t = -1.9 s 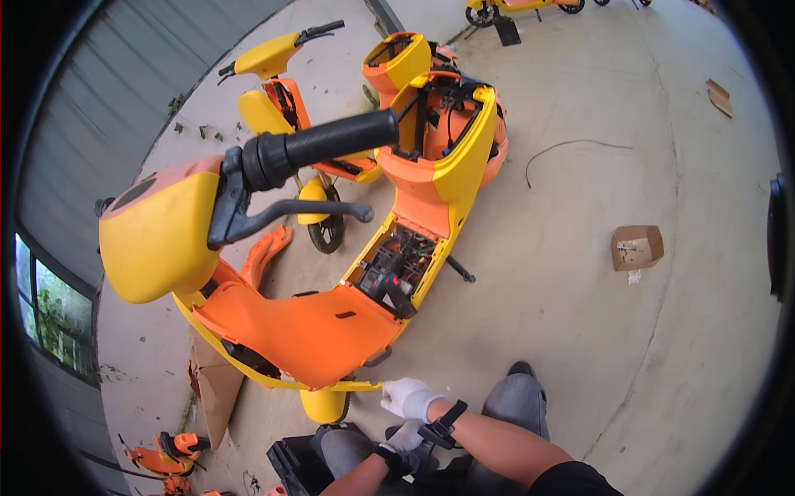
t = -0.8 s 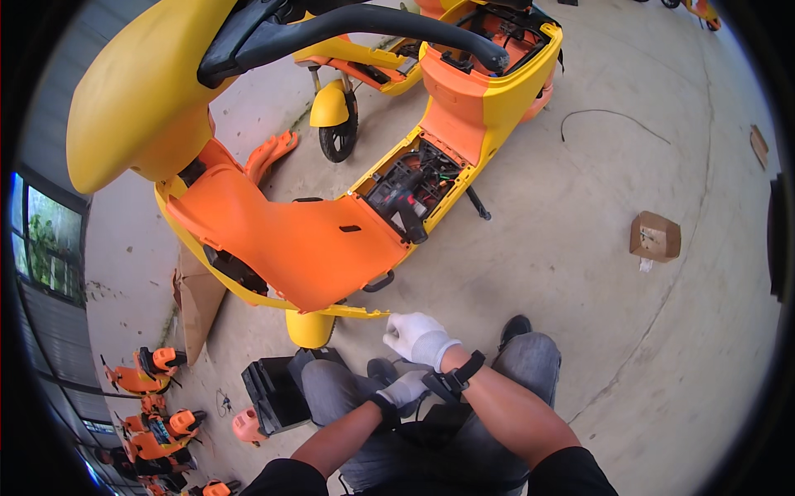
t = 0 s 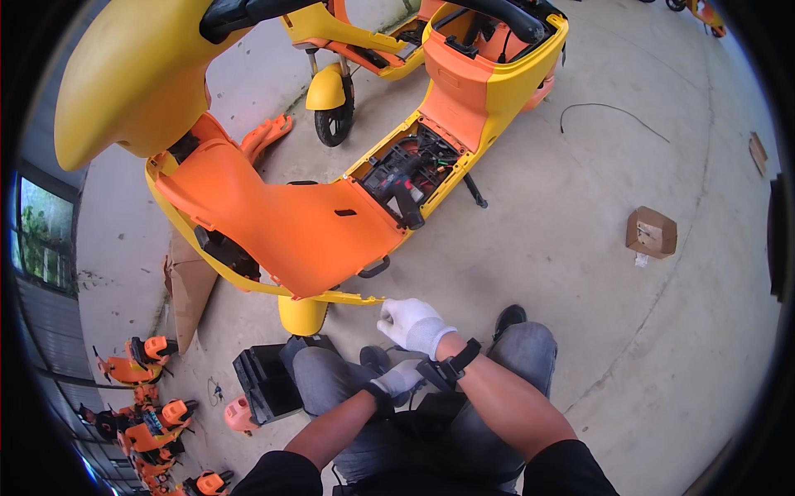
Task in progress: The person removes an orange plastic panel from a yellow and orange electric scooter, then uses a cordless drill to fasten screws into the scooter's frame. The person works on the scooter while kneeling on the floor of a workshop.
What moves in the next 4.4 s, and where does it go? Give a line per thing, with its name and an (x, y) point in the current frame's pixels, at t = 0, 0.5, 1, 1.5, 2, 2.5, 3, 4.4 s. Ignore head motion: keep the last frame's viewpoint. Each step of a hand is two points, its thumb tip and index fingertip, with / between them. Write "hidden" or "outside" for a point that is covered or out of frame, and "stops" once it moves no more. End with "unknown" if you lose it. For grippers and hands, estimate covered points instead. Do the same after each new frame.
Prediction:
left hand: (429, 369)/(431, 377) (428, 369)/(430, 377) (432, 368)/(435, 375) (429, 373)/(436, 375) (431, 371)/(436, 374) (430, 371)/(432, 377) (426, 368)/(429, 374) (302, 291)/(290, 284)
right hand: (381, 323)/(388, 320) (381, 322)/(388, 317) (383, 323)/(389, 318) (384, 323)/(390, 317) (387, 320)/(393, 314) (386, 321)/(393, 316) (387, 319)/(394, 314) (379, 308)/(378, 304)

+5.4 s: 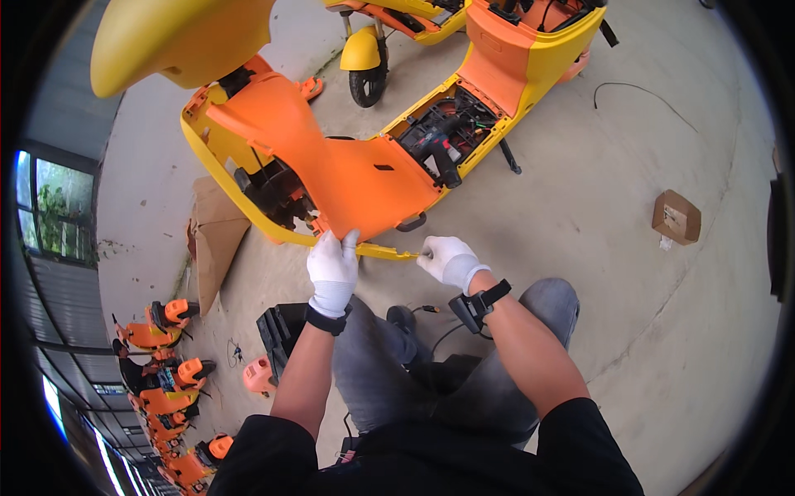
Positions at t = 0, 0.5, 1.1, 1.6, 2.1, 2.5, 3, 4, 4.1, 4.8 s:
cordless drill: (437, 148) (437, 148) (437, 148) (437, 148) (436, 149) (465, 144) (526, 235) (676, 350) (671, 359) (647, 390)
black plastic storage bucket: (445, 374) (445, 374) (445, 374) (445, 374) (445, 374) (445, 374) (445, 374) (451, 389) (452, 388) (357, 381)
orange leg shield and footboard panel: (318, 165) (336, 162) (324, 157) (322, 164) (344, 142) (323, 138) (315, 137) stops
yellow front fairing panel: (234, 184) (238, 177) (250, 160) stops
left hand: (354, 232)/(348, 233) (361, 239)/(350, 244) (360, 239)/(349, 241) (364, 244)/(353, 244) (373, 241)/(361, 242) (374, 231)/(362, 237) (438, 320)/(418, 311) (444, 400)/(447, 388) (443, 404)/(446, 395) (338, 402)/(341, 405)
right hand: (421, 259)/(427, 255) (426, 264)/(432, 259) (446, 202)/(455, 199) (441, 191)/(457, 176) (441, 164)/(450, 175) (466, 175)/(455, 167) (507, 252)/(507, 236) (664, 352)/(666, 336) (661, 376)/(665, 360) (650, 422)/(657, 413)

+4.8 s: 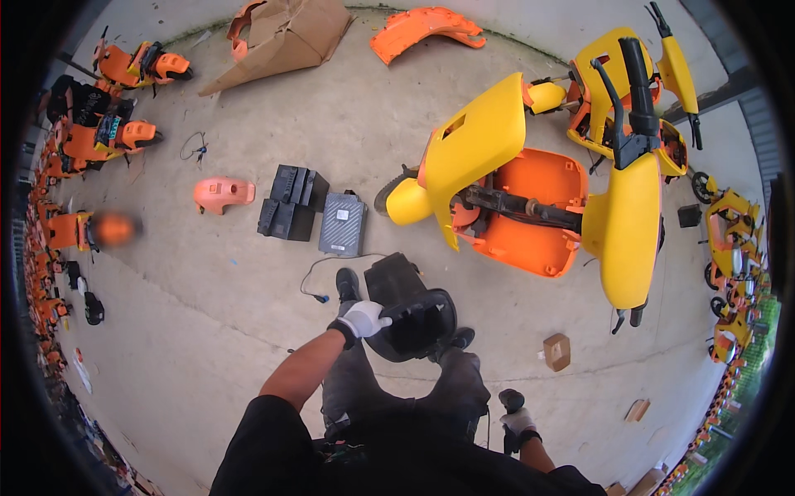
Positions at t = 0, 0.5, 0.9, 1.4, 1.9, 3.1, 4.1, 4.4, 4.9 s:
cordless drill: (512, 404) (467, 366) (431, 290) (411, 200) (386, 167) (401, 80) (476, 101) (480, 127) (466, 130)
black plastic storage bucket: (409, 312) (292, 244) (228, 195) (276, 80) outside (492, 69) (431, 77) (440, 82) (445, 89)
left hand: (392, 320)/(379, 317) (265, 256)/(260, 262) (185, 198)/(187, 209) (238, 62)/(232, 76) outside (494, 50)/(495, 50) (442, 63)/(443, 66) (454, 75)/(456, 80) (458, 75)/(460, 81)
right hand: (503, 420)/(505, 419) (461, 387)/(466, 386) (429, 322)/(436, 324) (410, 237)/(411, 244) (358, 185)/(361, 196) (382, 73)/(377, 83) (467, 92)/(466, 103) (471, 118)/(470, 127) (453, 131)/(450, 135)

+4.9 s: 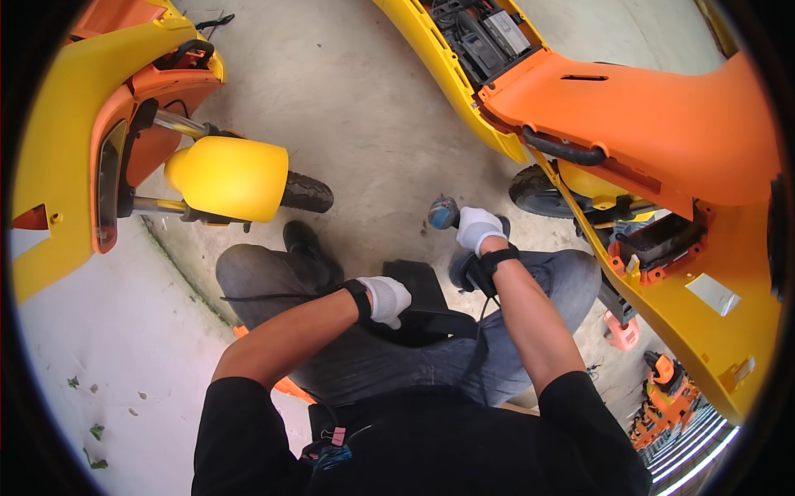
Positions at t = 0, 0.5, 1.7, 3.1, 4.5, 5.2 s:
cordless drill: (445, 215) (452, 222) (454, 205) (457, 191) (463, 195) (463, 195)
long yellow side panel: (445, 72) (445, 72) (445, 72) (445, 72) (454, 79) (459, 80)
left hand: (396, 326)/(390, 309) (395, 327)/(385, 300) (425, 209)/(429, 225) (465, 124)/(476, 120) (477, 97)/(468, 105) (480, 93)/(472, 101)
right hand: (463, 228)/(463, 224) (466, 231)/(466, 223) (460, 223)/(462, 210) (478, 195)/(481, 188) (521, 137)/(517, 137) (513, 136)/(512, 140)

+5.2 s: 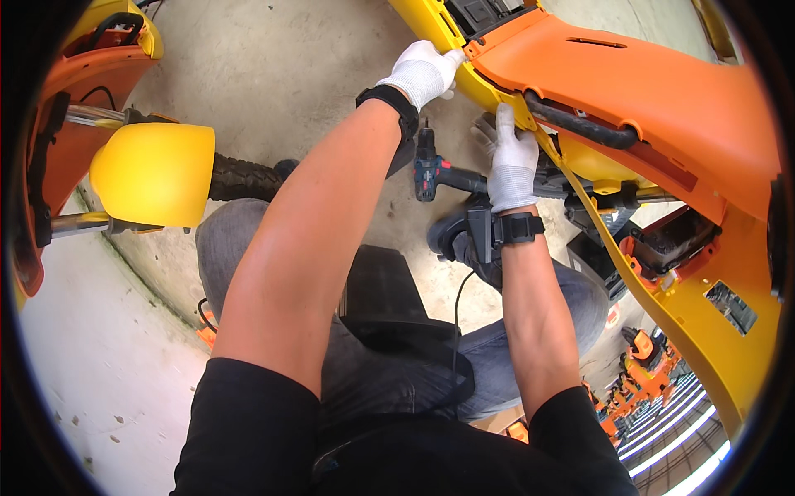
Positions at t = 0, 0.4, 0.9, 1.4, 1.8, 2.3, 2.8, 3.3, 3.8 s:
long yellow side panel: (437, 35) (438, 26) outside outside outside outside (465, 70) (474, 78) (466, 78)
left hand: (462, 52)/(450, 63) (461, 54)/(443, 61) (441, 20)/(442, 56) (442, 23)/(438, 53) (429, 3)/(430, 35) (433, 16)/(428, 51) (496, 87)/(462, 95) (508, 105)/(488, 112) (483, 109)/(479, 116)
right hand: (504, 105)/(500, 109) (506, 102)/(499, 107) (510, 113)/(501, 116) (508, 112)/(504, 109) (508, 112)/(500, 111) (506, 109)/(500, 106) (513, 107)/(501, 111) (498, 114)/(494, 115) (533, 111)/(514, 113)

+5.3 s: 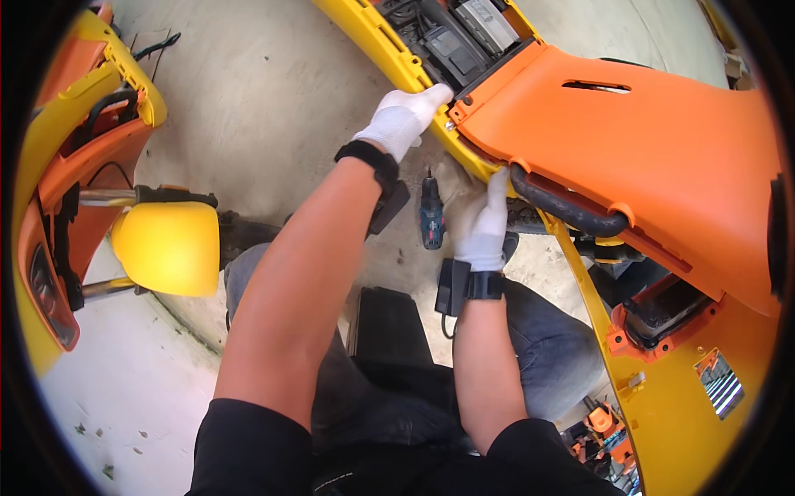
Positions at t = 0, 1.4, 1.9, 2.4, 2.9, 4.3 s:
long yellow side panel: (400, 68) (401, 81) (427, 123) (439, 130) (408, 83) (408, 70)
left hand: (452, 90)/(429, 106) (433, 100)/(424, 105) (428, 99)/(424, 101) (442, 93)/(439, 99) (443, 99)/(434, 99) (451, 89)/(440, 99)
right hand: (501, 167)/(478, 147) (482, 183)/(462, 153) (478, 182)/(465, 156) (485, 182)/(467, 151) (485, 182)/(468, 153) (498, 174)/(485, 161)

